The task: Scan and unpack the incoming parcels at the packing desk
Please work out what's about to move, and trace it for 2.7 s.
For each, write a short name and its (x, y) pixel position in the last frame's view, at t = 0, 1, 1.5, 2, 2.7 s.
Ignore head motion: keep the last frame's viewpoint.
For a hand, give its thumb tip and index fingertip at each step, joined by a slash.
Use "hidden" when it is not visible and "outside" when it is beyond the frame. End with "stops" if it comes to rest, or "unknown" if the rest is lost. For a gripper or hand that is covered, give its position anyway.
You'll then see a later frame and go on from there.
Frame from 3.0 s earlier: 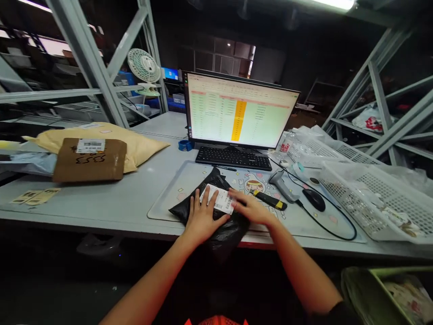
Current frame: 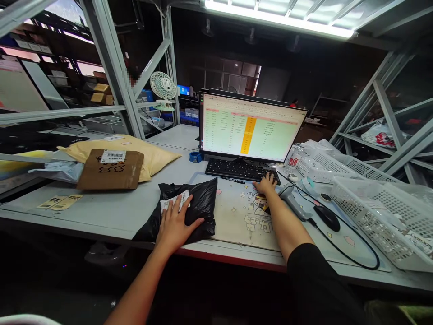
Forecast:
black plastic mailer bag: (185, 210) (201, 218) (219, 202) (214, 209) (215, 222)
black and yellow utility knife: hidden (276, 218) (298, 202) (288, 222) (288, 222)
left hand: (198, 216)/(189, 196) (170, 208)/(176, 206) (216, 185)/(217, 193) (214, 190)/(207, 182) (213, 194)/(209, 196)
right hand: (255, 180)/(263, 178) (278, 226)/(269, 210) (293, 207)/(291, 195) (251, 210)/(249, 200) (219, 229)/(216, 233)

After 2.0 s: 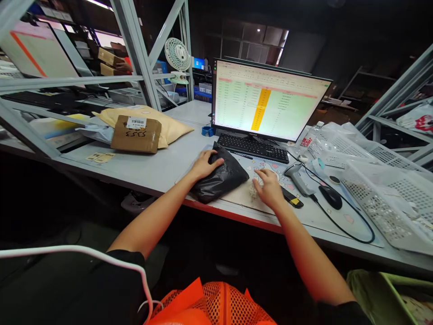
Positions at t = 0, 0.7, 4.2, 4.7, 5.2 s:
black plastic mailer bag: (221, 176) (220, 185) hidden hidden hidden
left hand: (221, 159)/(215, 152) (220, 162)/(216, 165) unknown
right hand: (254, 179)/(253, 171) (223, 189)/(220, 192) unknown

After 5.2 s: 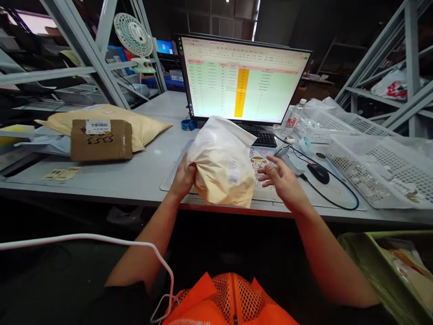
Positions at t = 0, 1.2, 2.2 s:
grey handheld barcode scanner: (288, 160) (284, 155) (279, 152)
right hand: (269, 169)/(265, 161) (281, 160)/(288, 155) (280, 161)/(283, 156)

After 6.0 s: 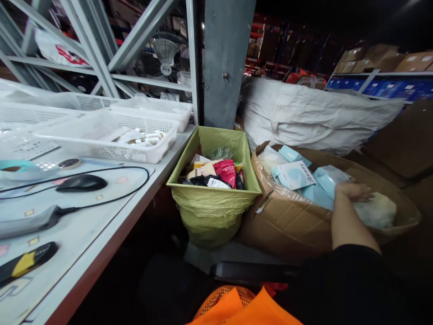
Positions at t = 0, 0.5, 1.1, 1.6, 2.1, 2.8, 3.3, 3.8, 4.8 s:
grey handheld barcode scanner: (27, 221) (27, 221) outside hidden outside outside stops
black and yellow utility knife: (24, 264) (24, 264) (24, 264) (24, 264) (24, 264) (24, 264) outside outside outside
right hand: (349, 176)/(359, 175) (49, 232)/(49, 207) outside unknown

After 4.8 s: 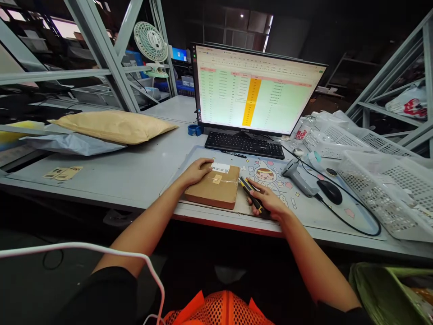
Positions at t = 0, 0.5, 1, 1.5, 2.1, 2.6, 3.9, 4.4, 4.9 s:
small brown cardboard box: (214, 185) (215, 184) (220, 188) (224, 187) (224, 186) (223, 184) (221, 187) (221, 186) (228, 198)
black and yellow utility knife: (254, 198) (257, 208) (268, 201) (267, 197) (264, 212) (239, 177) (218, 179) (276, 188) (281, 199)
left hand: (213, 167)/(214, 162) (209, 166)/(210, 161) (227, 250)/(230, 225) (217, 205)/(211, 177) (215, 204)/(210, 176) (225, 204)/(226, 194) (223, 201)/(226, 195) (226, 204)/(228, 198) (221, 195)/(224, 178)
right hand: (249, 192)/(246, 179) (254, 202)/(249, 188) (263, 195)/(265, 181) (263, 192)/(258, 179) (260, 207)/(256, 193) (247, 182)/(240, 174) (224, 178)/(219, 178) (279, 193)/(276, 182) (220, 215)/(223, 201)

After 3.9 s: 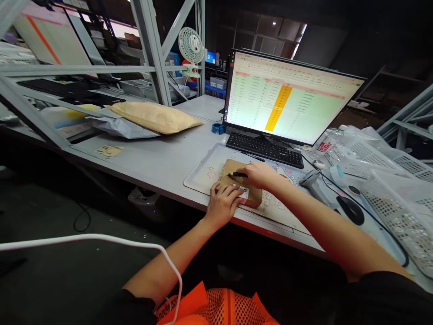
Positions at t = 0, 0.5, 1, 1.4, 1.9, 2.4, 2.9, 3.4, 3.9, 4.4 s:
small brown cardboard box: (240, 183) (241, 183) (246, 195) (247, 195) (244, 191) (250, 194) (252, 192) (254, 204) (248, 201) (246, 203)
black and yellow utility knife: (240, 175) (294, 194) (299, 205) stops
left hand: (240, 197)/(244, 192) (243, 200)/(245, 195) (239, 191)/(244, 176) (238, 191)/(243, 183) (242, 165)/(243, 162) (242, 168)/(244, 163) (245, 170)/(243, 164) (241, 169)/(240, 164) (241, 157)/(244, 155) (245, 175)/(248, 175)
right hand: (243, 176)/(238, 175) (296, 199)/(293, 189) (237, 210)/(240, 197) (233, 212)/(240, 200) (233, 214)/(239, 201) (242, 211)/(246, 194) unknown

